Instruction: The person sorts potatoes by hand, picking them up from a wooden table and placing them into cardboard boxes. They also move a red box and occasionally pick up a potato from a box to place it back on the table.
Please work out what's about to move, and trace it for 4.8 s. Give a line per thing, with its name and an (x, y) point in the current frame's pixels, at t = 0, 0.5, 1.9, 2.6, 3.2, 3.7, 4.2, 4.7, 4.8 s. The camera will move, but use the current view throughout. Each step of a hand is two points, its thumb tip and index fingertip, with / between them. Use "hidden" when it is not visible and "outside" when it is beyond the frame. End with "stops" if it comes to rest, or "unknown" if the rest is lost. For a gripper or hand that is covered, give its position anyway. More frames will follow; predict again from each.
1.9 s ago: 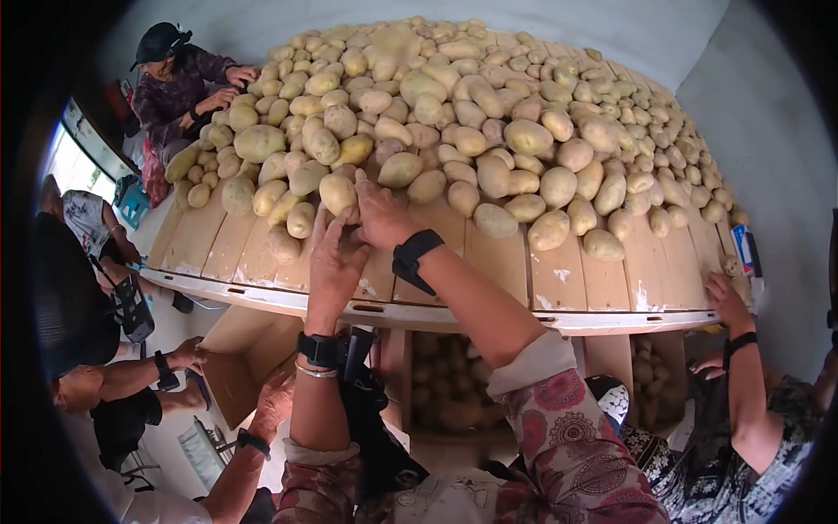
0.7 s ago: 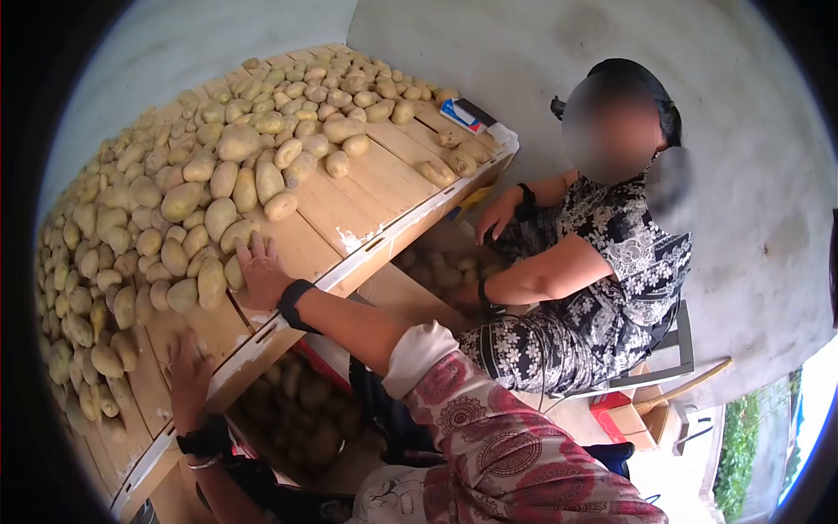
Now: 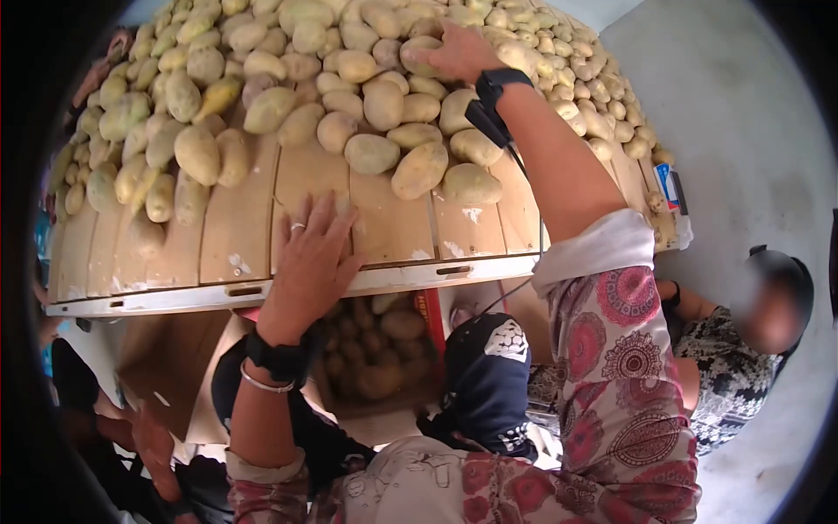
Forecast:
large oval potato: hidden hidden (249, 60) (169, 149) stops
left hand: (353, 258)/(352, 208) (368, 253)/(366, 176) (270, 239)/(269, 184) (276, 234)/(251, 176) (281, 226)/(269, 177) (275, 229)/(264, 176) (273, 223)/(262, 166) (272, 222)/(255, 170) (274, 225)/(255, 173)
right hand: (413, 59)/(439, 32) (407, 89)/(421, 60) (210, 86)/(214, 36) (368, 31)/outside (388, 29)/(408, 12) (382, 58)/(381, 45) (316, 40)/(326, 10) (320, 64)/(346, 47) (317, 65)/(340, 47)

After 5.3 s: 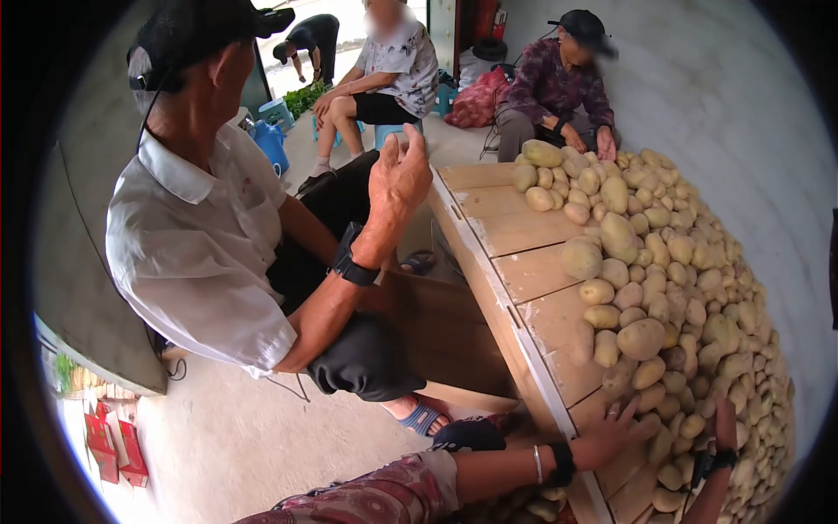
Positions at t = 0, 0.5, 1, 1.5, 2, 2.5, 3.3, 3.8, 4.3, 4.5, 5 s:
left hand: (615, 442)/(649, 417) (623, 430)/(644, 409) (623, 452)/(655, 429) (625, 464)/(663, 436) (534, 465)/(547, 453) (496, 474)/(495, 472) (568, 463)/(568, 459) (580, 475)/(580, 469) (558, 479)/(558, 474) (526, 474)/(529, 467) (517, 460)/(521, 455)
right hand: (718, 395)/(714, 397) (690, 400)/(696, 406) (668, 418)/(680, 417) (710, 498)/(711, 487) unknown

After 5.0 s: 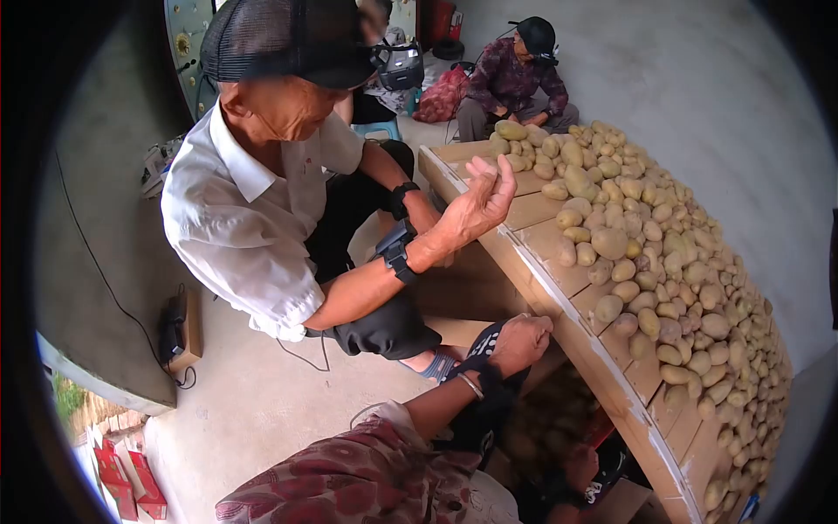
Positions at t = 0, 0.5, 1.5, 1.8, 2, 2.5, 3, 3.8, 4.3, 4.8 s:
oblong yellow potato: (674, 397) (681, 409) (693, 431) (677, 425) (681, 421) (677, 430) (668, 422) (668, 415) (626, 490) (548, 435)
left hand: (544, 334)/(546, 330) (543, 316)/(542, 313) (550, 338)/(550, 335) (552, 345)/(552, 341) (559, 354)/(559, 350) (558, 358)/(558, 354) (564, 367)/(565, 363) (572, 370)/(572, 367) (557, 351)/(558, 347) (534, 341)/(534, 339)
right hand: (586, 451)/(584, 451) (663, 388)/(681, 377) (691, 429)/(699, 427) (695, 432)/(694, 430) (681, 427)/(696, 425) (681, 425)/(683, 429) (670, 418)/(678, 414) (661, 416)/(681, 411) (639, 494)/(636, 470) (548, 434)/(557, 427)

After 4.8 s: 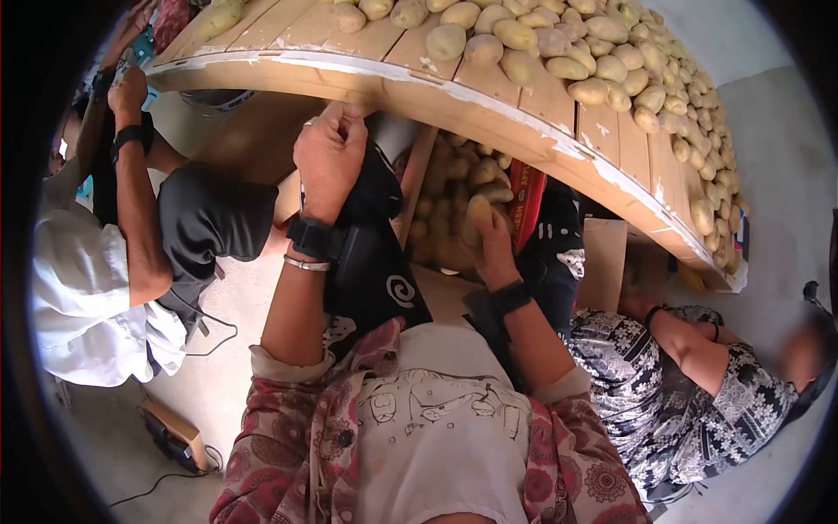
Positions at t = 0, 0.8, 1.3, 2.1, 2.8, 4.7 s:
left hand: (360, 119)/(359, 117) (375, 125)/(376, 123) (371, 127)/(368, 125) (411, 139)/(406, 136) (439, 183)/(434, 181) (457, 289)/(451, 278)
right hand: (475, 218)/(480, 204) (545, 103)/(552, 87) (506, 62)/(530, 15) (584, 138)/(571, 93) (541, 231)/(546, 198) (533, 226)/(531, 214)

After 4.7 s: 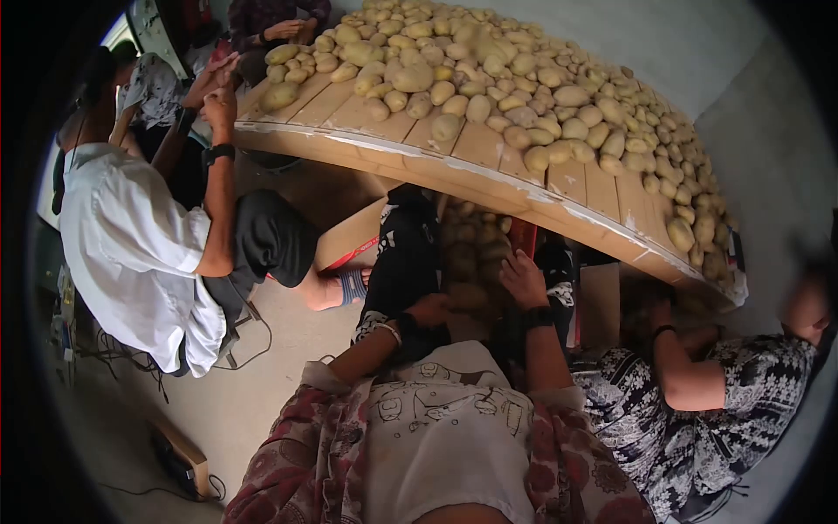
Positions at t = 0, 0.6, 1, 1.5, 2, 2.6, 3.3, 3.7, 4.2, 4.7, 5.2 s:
pale yellow potato: (536, 159) (536, 159) (542, 160) (521, 255) hidden hidden hidden hidden hidden hidden hidden
pale greenish potato: (445, 127) (445, 127) (445, 127) (445, 127) (445, 127) (453, 123) (458, 248) hidden hidden hidden hidden
left hand: (455, 317)/(452, 311) (455, 318)/(456, 311) (453, 316)/(453, 308) (451, 310)/(451, 310) (450, 307)/(451, 305) (461, 136)/(450, 110) (472, 244)/(457, 247) (479, 269)/(473, 259) (465, 135)/(463, 136) (426, 114)/(417, 128) (434, 119)/(424, 128)
right hand: (516, 264)/(515, 255) (549, 160)/(559, 153) (530, 161)/(548, 150) (531, 233)/(529, 233) (589, 184)/(592, 181) (581, 186)/(587, 182) (579, 187)/(584, 183) (580, 186)/(586, 182) (580, 188)/(585, 182) (576, 186)/(583, 181) (496, 130)/(500, 124)

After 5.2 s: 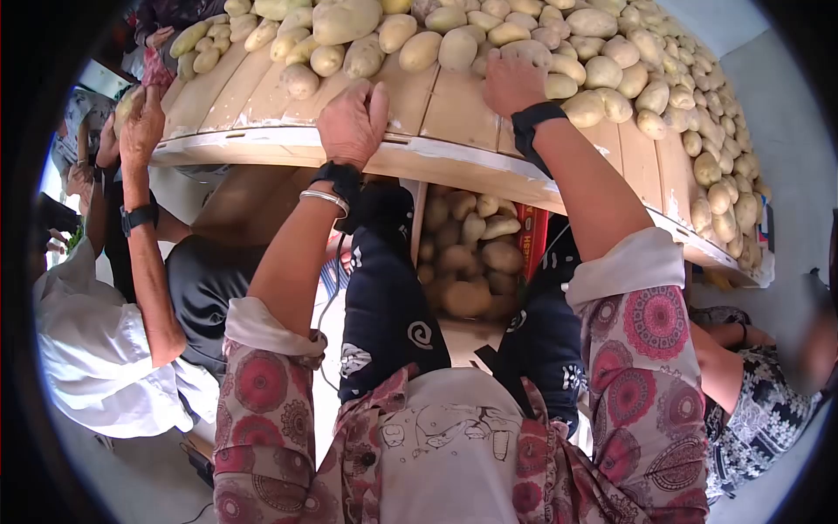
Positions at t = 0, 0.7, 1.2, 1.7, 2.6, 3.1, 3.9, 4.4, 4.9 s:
pinkish-brown potato: (514, 114) (496, 158) hidden hidden hidden hidden hidden hidden hidden
smooth oval tan potato: (471, 70) (471, 70) (471, 70) (471, 70) (471, 70) (471, 70) (471, 70) (471, 70) (482, 135)
oval golden potato: (397, 33) (397, 33) (397, 33) (397, 33) (397, 33) (397, 33) (402, 46) (473, 58) (473, 58)
right hand: (491, 79)/(496, 67) (507, 174)/(496, 141) (447, 255)/(449, 255) (509, 265)/(507, 255) (501, 274)/(501, 269) (501, 131)/(501, 114) (418, 65)/(404, 37) (514, 76)/(506, 55) (506, 149)/(516, 108)

